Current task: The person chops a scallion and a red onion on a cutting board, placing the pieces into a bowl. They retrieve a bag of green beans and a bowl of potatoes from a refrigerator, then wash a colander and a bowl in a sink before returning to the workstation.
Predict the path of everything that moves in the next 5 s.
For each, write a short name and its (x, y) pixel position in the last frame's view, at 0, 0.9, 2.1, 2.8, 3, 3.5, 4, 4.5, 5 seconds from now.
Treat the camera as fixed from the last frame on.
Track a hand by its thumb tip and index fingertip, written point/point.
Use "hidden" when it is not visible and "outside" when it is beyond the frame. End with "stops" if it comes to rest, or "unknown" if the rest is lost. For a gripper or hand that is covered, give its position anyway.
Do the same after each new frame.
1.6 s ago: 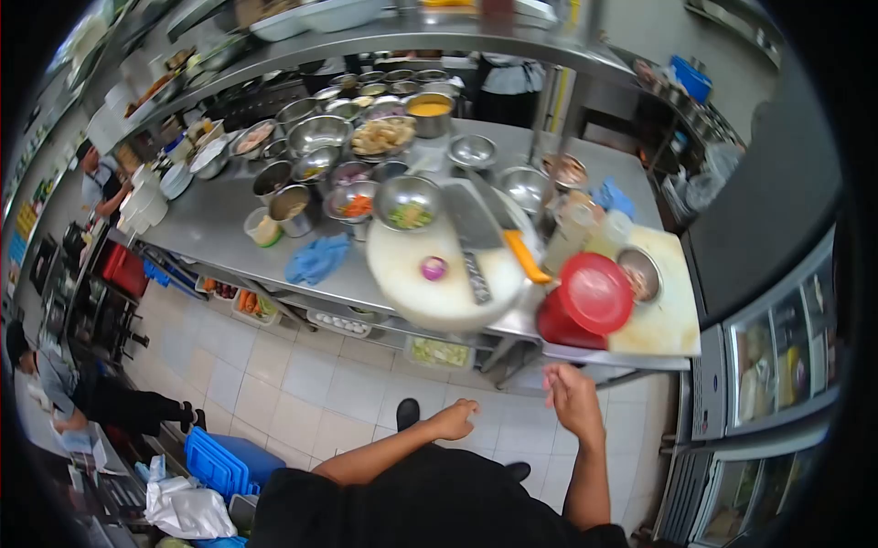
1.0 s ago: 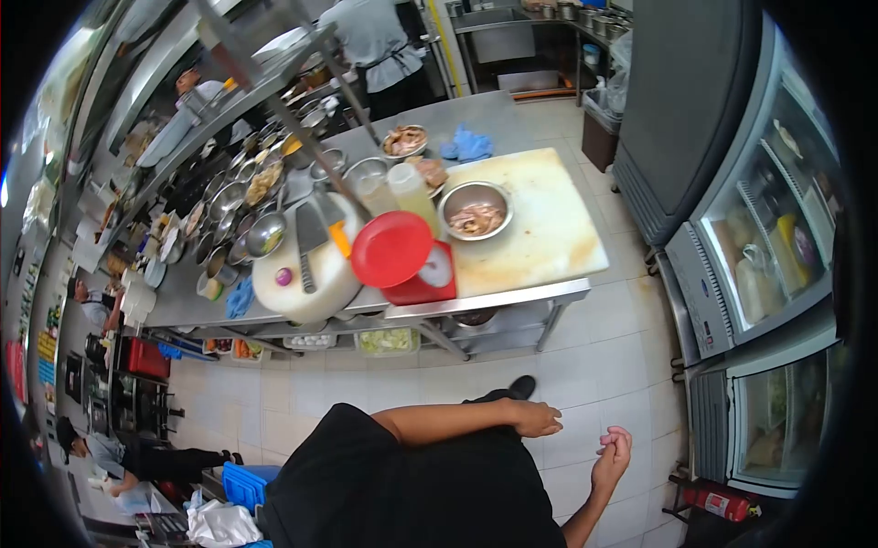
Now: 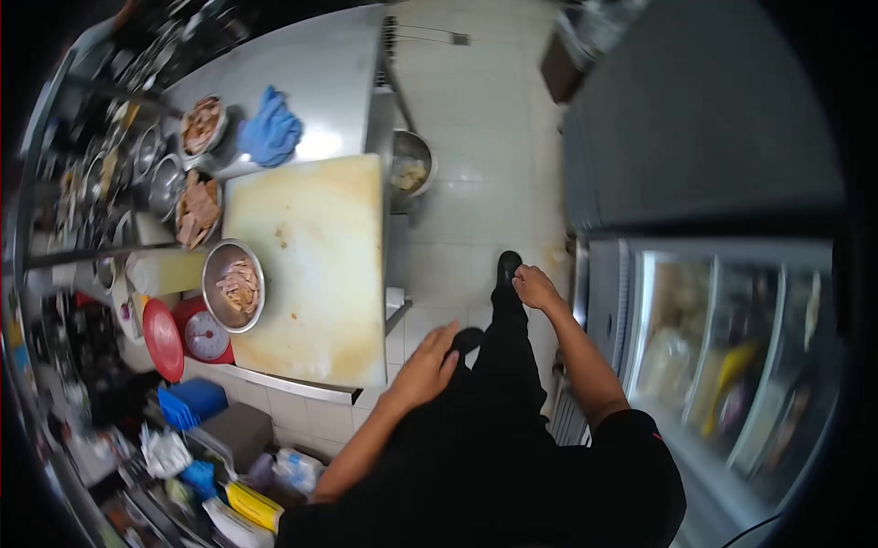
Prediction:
large perforated steel colander: (407, 164) (403, 152) (477, 54) outside outside (211, 34) outside (322, 523) outside
small steel bowl: (167, 186) (167, 186) (176, 196) (201, 105) (264, 77) (254, 88) stops
few pale potato slices: (410, 174) (407, 154) (471, 60) outside outside (255, 84) (250, 92) stops
left hand: (457, 354)/(454, 323) (479, 228)/(483, 234) (163, 224)/(163, 229) (183, 124)/(187, 133) (258, 87)/(264, 93) (254, 95)/(266, 97) (359, 144)/(352, 143) (440, 482)/(403, 441) (360, 532)/(358, 525)
right hand: (516, 280)/(520, 279) (426, 179)/(430, 180) (537, 95)/(532, 101) outside outside outside outside (319, 422)/(339, 415) (291, 506)/(301, 500)

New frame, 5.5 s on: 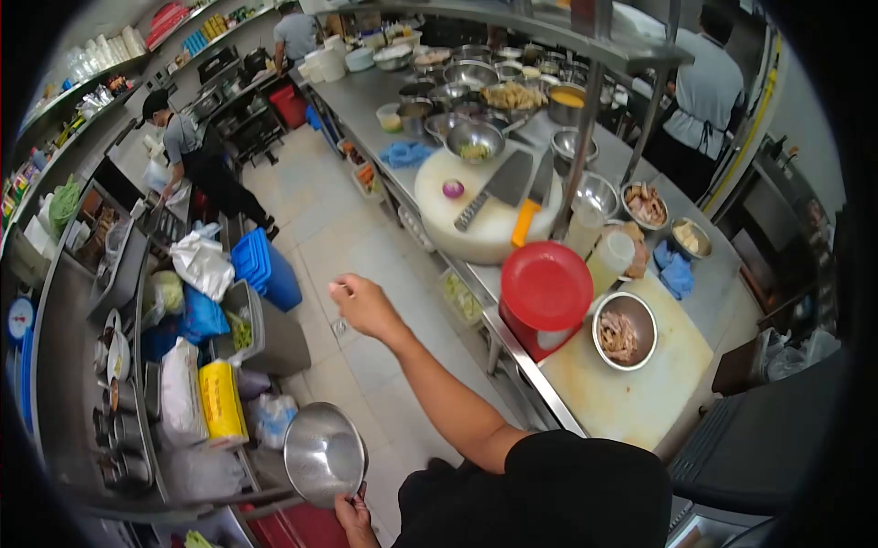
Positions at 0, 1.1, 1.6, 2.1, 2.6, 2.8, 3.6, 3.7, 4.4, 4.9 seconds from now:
large perforated steel colander: (324, 455) (286, 173) (340, 104) (388, 88) (384, 72) (384, 72) (384, 72) (384, 72) hidden hidden
steel mesh strainer bowl: (514, 100) (514, 101) (527, 85) (417, 61) (406, 34) (474, 53) (500, 88) (500, 88) hidden hidden
heap of beige food chunks: (514, 96) (524, 105) (538, 89) (430, 68) (381, 70) (381, 70) (381, 70) (381, 70) hidden hidden
left hand: (343, 493)/(344, 485) (274, 202)/(273, 203) (319, 114)/(320, 112) (361, 88)/(360, 89) (351, 96)/(357, 97) (331, 126)/(337, 130) (357, 263)/(370, 264) (354, 289)/(370, 293) (434, 503)/(446, 513) (655, 516)/(649, 519)
right hand: (331, 287)/(336, 290) (531, 112)/(529, 112) (547, 98)/(549, 93) (427, 46)/(434, 49) (412, 26)/(418, 23) (472, 57)/(477, 57) (351, 320)/(358, 331) (345, 378)/(350, 392) (388, 511)/(376, 495) outside

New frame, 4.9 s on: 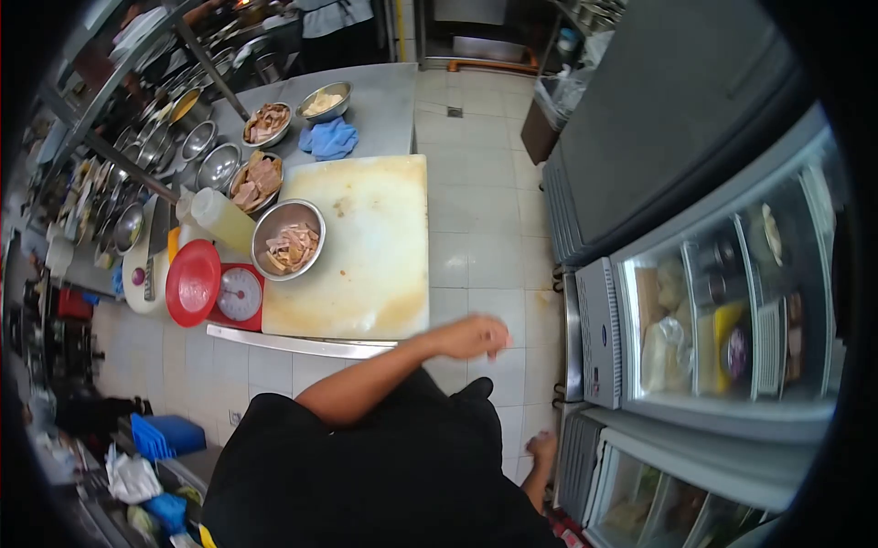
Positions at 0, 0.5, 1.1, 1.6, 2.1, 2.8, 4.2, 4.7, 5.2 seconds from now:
small steel bowl: (324, 101) (325, 101) (415, 86) (450, 187) (410, 191) hidden hidden hidden hidden
few pale potato slices: (322, 103) (322, 105) (402, 100) (447, 212) hidden hidden hidden hidden hidden
left hand: (502, 343)/(506, 347) (347, 92)/(353, 106) (414, 107)/(411, 109) (450, 218)/(447, 220) (493, 212)/(481, 221) outside (420, 506)/(380, 522) (311, 500)/(287, 490) (149, 377)/(150, 377)
right hand: (538, 436)/(539, 434) (593, 248)/(594, 249) (551, 192)/(551, 198) (538, 220)/(540, 225) (530, 178)/(531, 182) (369, 99)/(365, 99) (197, 447)/(194, 443) (130, 338)/(126, 324) (146, 280)/(150, 259)

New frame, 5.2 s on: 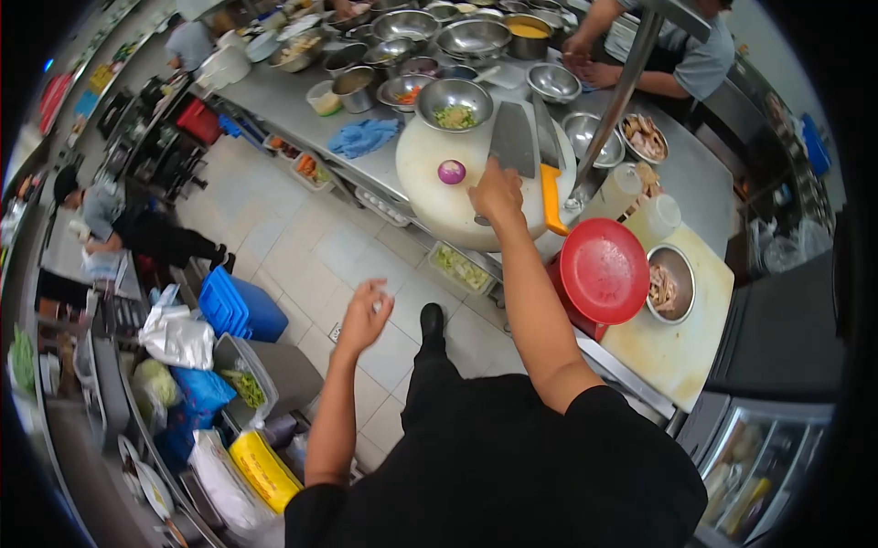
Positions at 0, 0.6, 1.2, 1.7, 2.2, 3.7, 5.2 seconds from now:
steel-handled cleaver: (510, 151) (554, 156) (490, 193) (480, 193) (479, 195) (503, 178) (519, 231)
red onion half: (451, 171) (451, 171) (473, 177) (472, 178) (474, 177) (459, 159) (458, 173)
red onion half: hidden hidden hidden hidden (479, 169) outside hidden
left hand: (390, 303)/(387, 301) (444, 181)/(455, 159) (465, 168)/(470, 164) (465, 168)/(470, 165) (465, 167)/(470, 164) outside (456, 181)/(463, 161)
right hand: (477, 189)/(493, 169) (535, 198)/(539, 185) (500, 221)/(515, 218) (495, 228)/(503, 220) (488, 225)/(495, 219) (484, 209)/(496, 206) (527, 263)/(534, 274)

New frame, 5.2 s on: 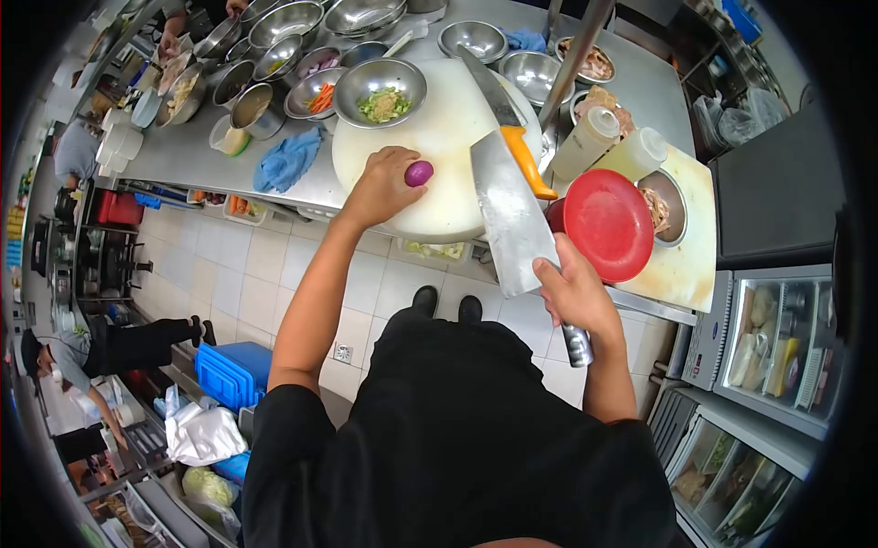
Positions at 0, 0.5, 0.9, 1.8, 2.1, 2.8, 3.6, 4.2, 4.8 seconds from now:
steel-handled cleaver: (516, 222) (506, 206) (445, 214) (486, 211) (481, 207) (473, 205) (469, 222) (458, 208) (450, 209)
red onion half: (418, 173) (432, 168) (342, 149) (424, 169) (428, 169) (424, 171) (419, 175) (413, 175) (408, 178)
left hand: (417, 181)/(417, 156) (434, 175)/(433, 157) (346, 152)/(347, 135) (429, 173)/(433, 163) (433, 169)/(437, 164) (428, 167)/(434, 162) (420, 170)/(424, 165) (417, 171)/(419, 167) (412, 174)/(415, 169)
right hand: (542, 258)/(550, 265) (533, 240)/(539, 241) (483, 238)/(485, 235) (521, 236)/(528, 241) (517, 232)/(526, 238) (508, 223)/(524, 229) (505, 239)/(521, 245) (498, 237)/(514, 238) (488, 238)/(502, 232)

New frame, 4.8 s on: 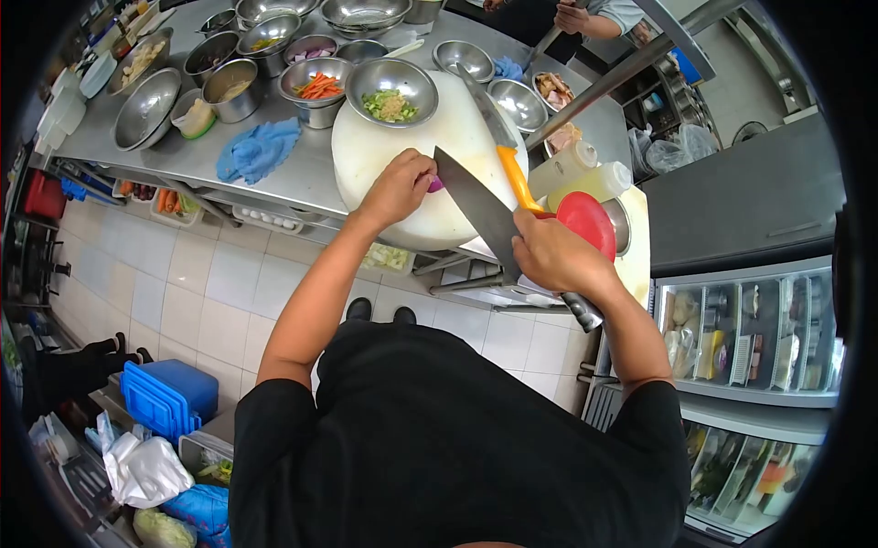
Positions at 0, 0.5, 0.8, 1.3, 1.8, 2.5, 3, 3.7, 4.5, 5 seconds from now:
steel-handled cleaver: (483, 216) (479, 219) (473, 227) (462, 213) (493, 249) (468, 226) (466, 225) (454, 222) (513, 232) (499, 227)
left hand: (429, 179)/(433, 175) (425, 179)/(428, 174) (425, 180)/(427, 176) (423, 181)/(424, 177) (425, 174)/(439, 168) (429, 181)/(442, 175) (428, 181)/(441, 176) (423, 182)/(441, 178) (411, 193)/(432, 183) (442, 207)/(439, 180)
right hand: (523, 244)/(529, 240) (525, 249)/(526, 242) (518, 258)/(518, 253) (508, 255)/(509, 249) (535, 295)/(539, 284) (510, 279)/(511, 269) (506, 280)/(508, 270) (496, 279)/(498, 267) (535, 266)/(538, 262) (526, 248)/(528, 256)

